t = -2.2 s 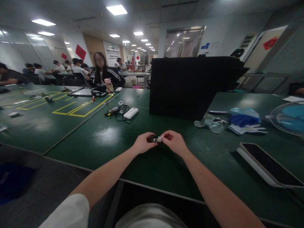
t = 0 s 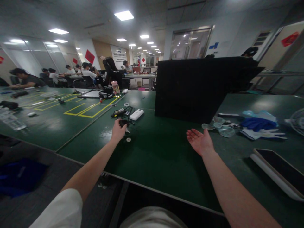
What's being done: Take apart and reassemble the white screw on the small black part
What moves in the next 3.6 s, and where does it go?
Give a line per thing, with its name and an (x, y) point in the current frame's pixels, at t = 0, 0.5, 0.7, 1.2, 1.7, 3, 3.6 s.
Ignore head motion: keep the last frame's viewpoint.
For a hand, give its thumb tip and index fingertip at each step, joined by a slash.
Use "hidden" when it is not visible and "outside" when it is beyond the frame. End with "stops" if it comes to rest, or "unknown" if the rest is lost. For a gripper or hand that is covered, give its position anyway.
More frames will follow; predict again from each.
small black plastic part: (123, 123) (156, 135) (176, 143) (155, 128) (155, 140) (158, 142) (158, 142)
white plastic screw: (127, 130) (127, 130) (127, 130) (127, 130) hidden hidden (163, 143)
round white plastic nut: (129, 139) (129, 139) (129, 139) (129, 139) (167, 150) (158, 142) (159, 143)
left hand: (125, 124)/(122, 120) (158, 137)/(156, 132) (179, 146)/(176, 139) (156, 131)/(154, 126) (153, 143)/(156, 134) (158, 145)/(158, 137) (160, 147)/(160, 139)
right hand: (206, 130)/(195, 129) (209, 130)/(195, 130) (210, 130)/(195, 130) (178, 138)/(178, 136) (171, 151)/(164, 148) (177, 140)/(176, 139) (164, 143)/(163, 143)

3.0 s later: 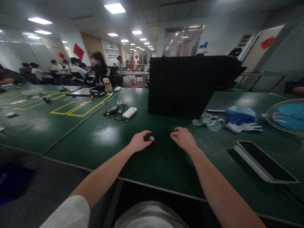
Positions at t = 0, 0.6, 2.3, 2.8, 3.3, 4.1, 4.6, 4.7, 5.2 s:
small black plastic part: (151, 138) (151, 139) (108, 132) (123, 122) (163, 137) (143, 130) (149, 138) (149, 140) (152, 140)
white plastic screw: hidden (157, 139) (115, 130) hidden hidden hidden hidden hidden (167, 148)
round white plastic nut: (152, 138) (153, 139) (112, 135) hidden hidden (159, 145) (154, 138) stops
left hand: (151, 142)/(152, 133) (153, 144)/(153, 136) (106, 130)/(109, 125) (125, 123)/(123, 120) (164, 139)/(162, 133) (146, 132)/(144, 127) (152, 144)/(152, 135) stops
right hand: (170, 136)/(169, 135) (157, 139)/(156, 139) (197, 124)/(184, 125) (197, 125)/(184, 125) (201, 126)/(185, 125) (159, 147)/(158, 143) (156, 141)/(154, 141) (155, 142)/(152, 142) (169, 147)/(162, 143)

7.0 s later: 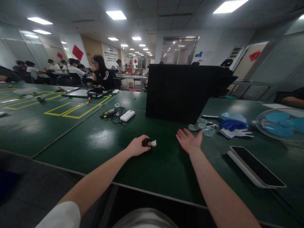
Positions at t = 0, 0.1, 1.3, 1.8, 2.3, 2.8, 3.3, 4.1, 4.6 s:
small black plastic part: (148, 143) (145, 142) (106, 126) (150, 134) (163, 136) (143, 135) (147, 144) (149, 144) (152, 145)
white plastic screw: (153, 143) (152, 143) (112, 132) (112, 132) (112, 132) (112, 132) (112, 132) (112, 132) (174, 150)
round white plastic nut: (150, 144) (147, 143) (109, 143) (109, 143) (109, 143) (155, 153) (150, 144) stops
left hand: (149, 148)/(149, 140) (146, 147)/(147, 139) (107, 126)/(104, 123) (152, 137)/(149, 131) (165, 136)/(162, 132) (144, 140)/(144, 132) (151, 150)/(152, 141) stops
right hand: (202, 130)/(186, 127) (200, 129)/(184, 128) (198, 129)/(184, 128) (198, 129)/(184, 128) (191, 127)/(179, 130) (154, 153)/(153, 152) (154, 147)/(151, 147) (154, 145)/(153, 145) (171, 146)/(169, 142)

